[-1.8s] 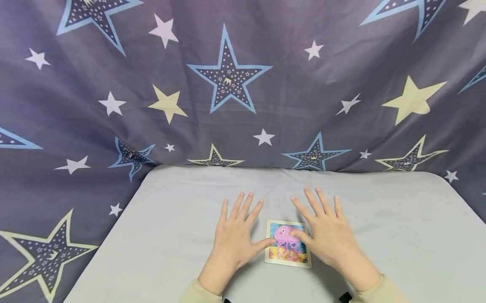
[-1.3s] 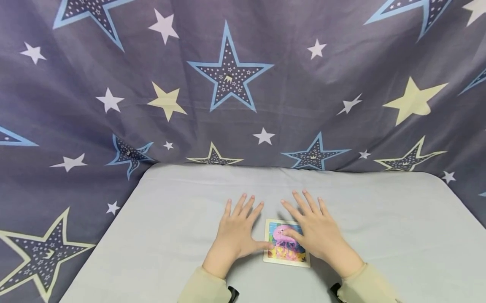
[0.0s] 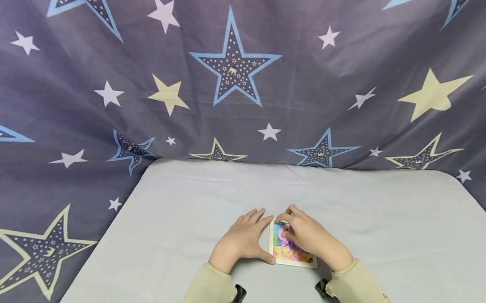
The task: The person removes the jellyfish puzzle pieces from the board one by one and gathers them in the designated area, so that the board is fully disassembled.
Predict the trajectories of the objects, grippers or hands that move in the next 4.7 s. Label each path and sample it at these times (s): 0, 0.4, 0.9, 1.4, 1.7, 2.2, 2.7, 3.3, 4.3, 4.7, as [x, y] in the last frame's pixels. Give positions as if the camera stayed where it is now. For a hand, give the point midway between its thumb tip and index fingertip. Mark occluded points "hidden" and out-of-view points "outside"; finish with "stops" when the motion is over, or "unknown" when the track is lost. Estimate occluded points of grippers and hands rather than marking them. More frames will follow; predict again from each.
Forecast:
blue and pink corner puzzle piece: [278, 227] [278, 227] [278, 227] [278, 227] [278, 227] [279, 226] [280, 226] [283, 227] [287, 219] [298, 212]
right hand: [275, 227] [274, 228] [274, 225] [273, 225] [274, 224] [275, 222] [275, 227] [277, 229] [280, 222] [290, 214]

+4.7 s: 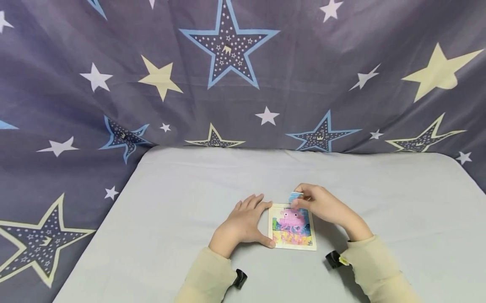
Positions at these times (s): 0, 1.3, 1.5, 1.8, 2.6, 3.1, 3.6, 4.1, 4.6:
blue and pink corner puzzle piece: [296, 199] [329, 183] [327, 185] stops
right hand: [288, 201] [325, 180] [323, 182] [324, 181] [287, 195] [281, 208] [282, 212] stops

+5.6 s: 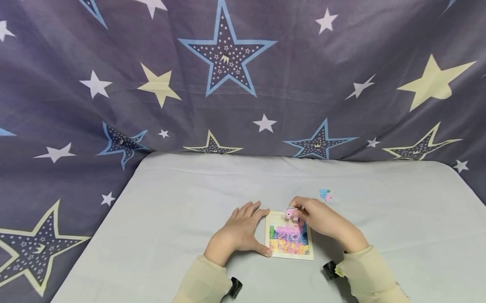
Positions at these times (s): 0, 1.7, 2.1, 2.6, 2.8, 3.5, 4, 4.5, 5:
pink jellyfish face puzzle piece: [292, 214] [337, 192] [341, 194] stops
right hand: [287, 212] [333, 188] [339, 189] [337, 191] [336, 188] [302, 203] [292, 219] [290, 224] [292, 224]

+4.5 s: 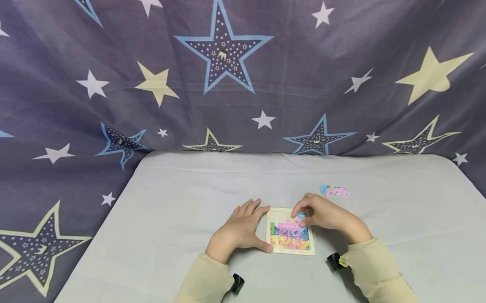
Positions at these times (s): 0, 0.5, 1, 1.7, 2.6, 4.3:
blue and pink corner puzzle piece: [301, 217] [301, 216] [300, 215] [301, 216] [316, 197] [357, 191]
right hand: [290, 220] [293, 220] [292, 216] [294, 216] [310, 194] [354, 186]

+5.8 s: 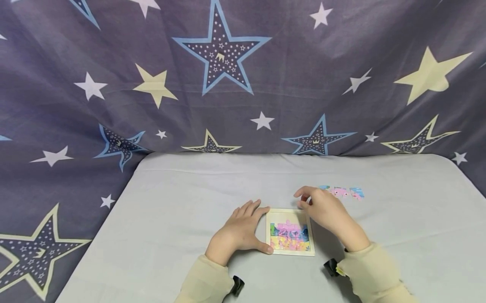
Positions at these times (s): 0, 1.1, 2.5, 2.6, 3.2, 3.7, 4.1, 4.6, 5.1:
green and pink edge puzzle piece: [276, 230] [276, 230] [275, 229] [276, 229] [287, 222] [300, 215] [309, 211] [320, 205] [328, 203]
right hand: [292, 200] [273, 229] [270, 225] [270, 225] [282, 217] [296, 212] [305, 209] [315, 204] [323, 201]

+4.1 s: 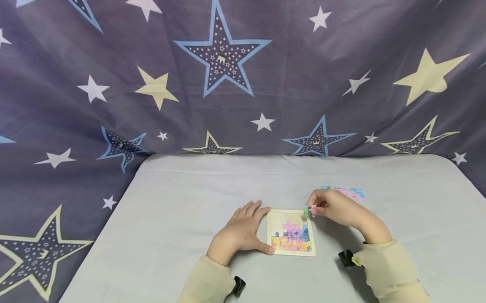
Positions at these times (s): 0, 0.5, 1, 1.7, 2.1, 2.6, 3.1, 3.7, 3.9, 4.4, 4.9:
green and pink edge puzzle piece: [310, 211] [321, 205] [328, 204] [328, 202] [328, 202] hidden hidden [329, 204] stops
right hand: [305, 209] [315, 204] [323, 201] [323, 201] [322, 200] [314, 199] [298, 207] [284, 220] [283, 223] [283, 227] [283, 228]

